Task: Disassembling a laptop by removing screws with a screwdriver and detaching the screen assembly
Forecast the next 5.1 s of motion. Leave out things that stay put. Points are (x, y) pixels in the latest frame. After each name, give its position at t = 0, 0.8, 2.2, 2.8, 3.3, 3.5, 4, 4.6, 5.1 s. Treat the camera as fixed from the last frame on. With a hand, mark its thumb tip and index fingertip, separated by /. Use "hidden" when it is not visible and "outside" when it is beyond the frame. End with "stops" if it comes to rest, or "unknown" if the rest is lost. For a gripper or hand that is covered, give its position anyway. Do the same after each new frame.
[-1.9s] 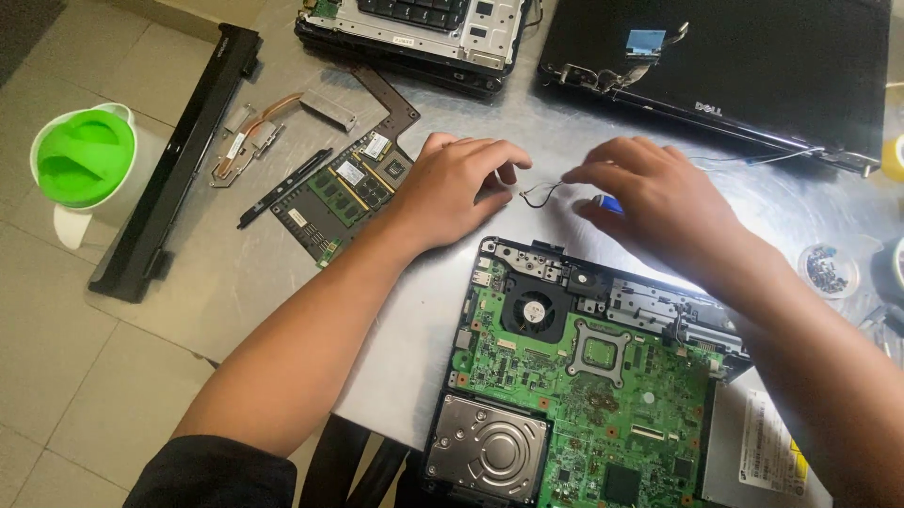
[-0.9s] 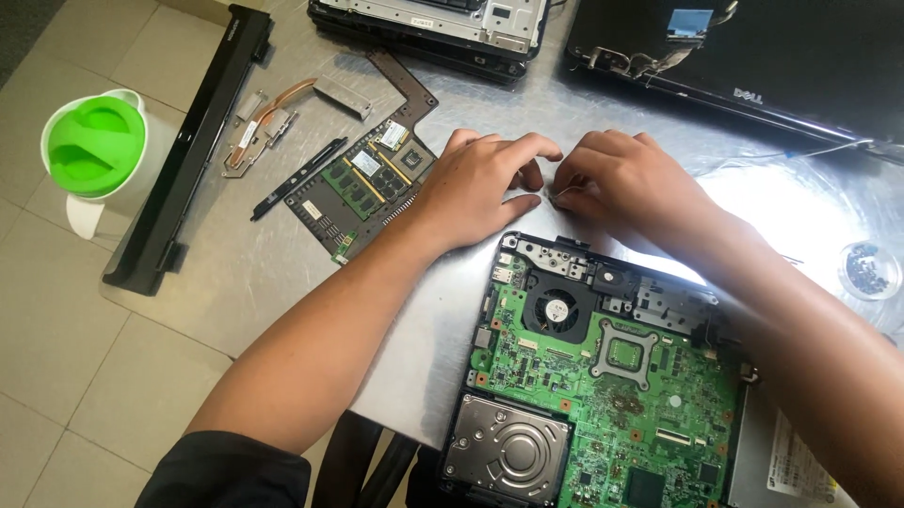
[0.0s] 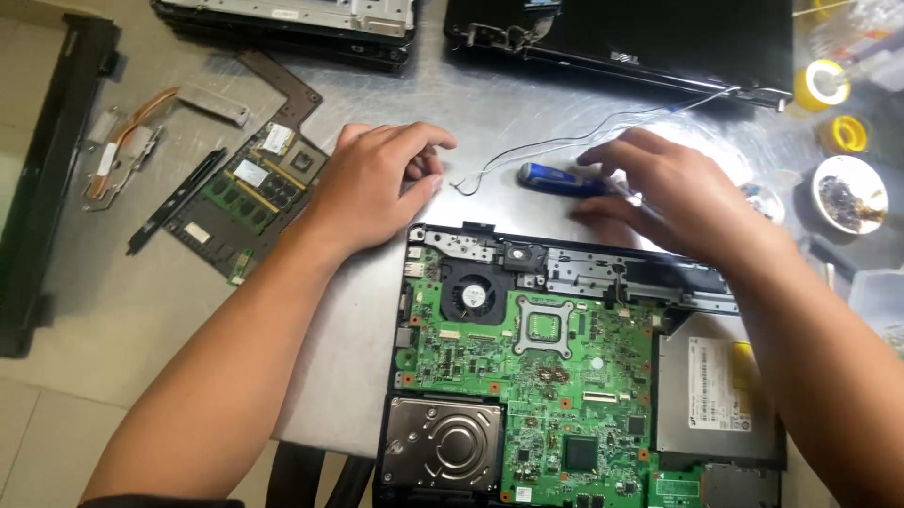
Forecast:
blue-handled screwdriver: (576, 182) (456, 153) (459, 163) (453, 173) (444, 204) (454, 203) (701, 140) (662, 197) (647, 190)
left hand: (435, 180)/(451, 151) (445, 206)/(464, 160) (433, 234)/(469, 180) (428, 225)/(472, 183) (433, 218)/(469, 182) (433, 217)/(471, 181) (440, 195)/(467, 166) (452, 179)/(472, 149) (438, 103)/(438, 56)
right hand: (585, 210)/(587, 168) (456, 195)/(497, 77) (446, 210)/(481, 107) (445, 203)/(479, 118) (450, 229)/(455, 164) (454, 231)/(464, 165) (780, 140)/(780, 110) (726, 236)/(723, 210) (818, 164)/(842, 118)

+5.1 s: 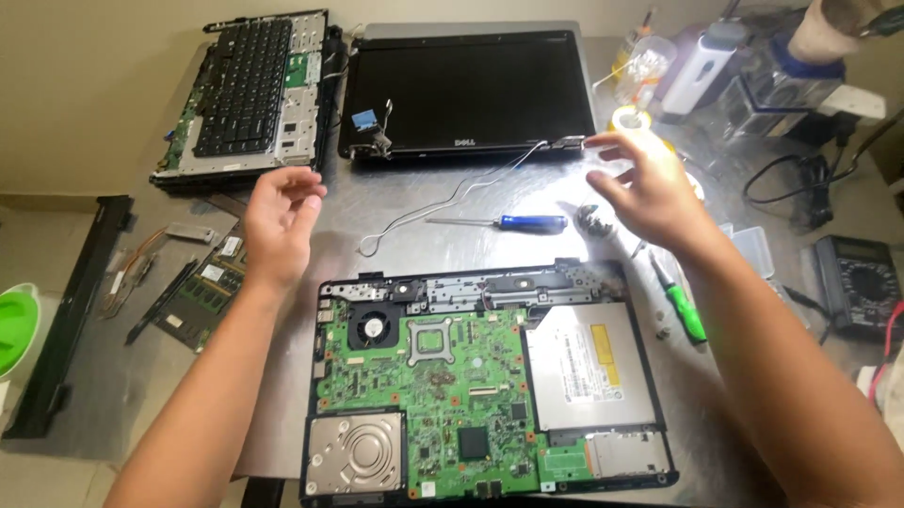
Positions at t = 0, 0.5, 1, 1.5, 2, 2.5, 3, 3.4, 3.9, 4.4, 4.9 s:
black Dell laptop screen assembly: (466, 93) (465, 96) (466, 92) (472, 84) (451, 90) (433, 78) (479, 95) (463, 142) (444, 176) (458, 186) (459, 181)
left hand: (317, 196)/(307, 169) (353, 150)/(347, 119) (338, 144)/(331, 115) (343, 149)/(333, 120) (281, 148)/(289, 142) (154, 136)/(176, 107) outside (240, 177)/(234, 155) (276, 222)/(251, 201) (281, 223)/(252, 190) (283, 233)/(262, 183)
right hand: (589, 178)/(590, 146) (570, 119)/(587, 101) (584, 123)/(597, 98) (582, 100)/(593, 89) (595, 132)/(606, 122) (657, 91)/(661, 34) (857, 138)/(834, 127) (636, 226)/(647, 181) (611, 226)/(632, 200) (615, 230)/(641, 199) (615, 231)/(643, 202)

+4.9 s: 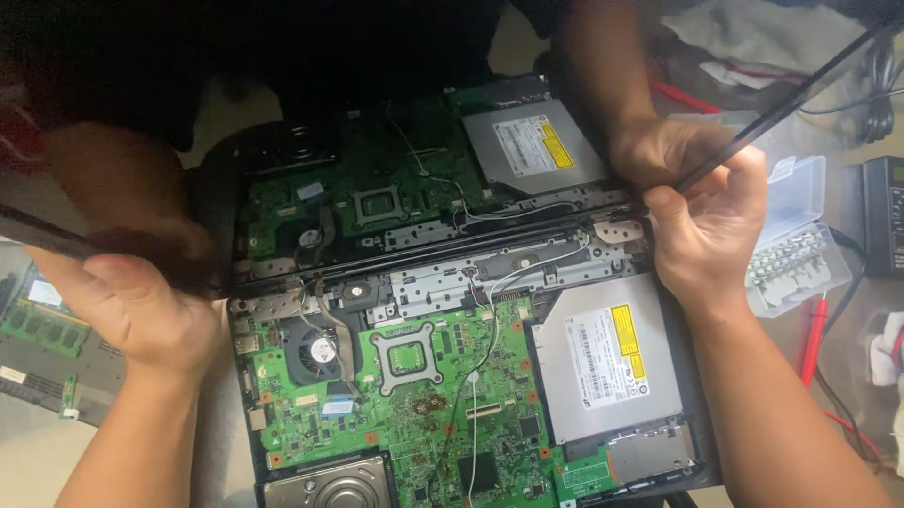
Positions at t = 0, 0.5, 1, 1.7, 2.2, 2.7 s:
black Dell laptop screen assembly: (417, 124) (417, 119) (419, 122) (400, 128) (398, 121) (376, 126)
left hand: (109, 266)/(27, 171) (114, 256)/(56, 165) (119, 257)/(53, 179) (103, 236)/(124, 198) (145, 237)/(115, 186) (88, 263)/(135, 237)
right hand: (659, 194)/(698, 142) (659, 197)/(700, 149) (660, 195)/(704, 144) (635, 179)/(674, 145) (645, 175)/(635, 148) (643, 185)/(623, 154)

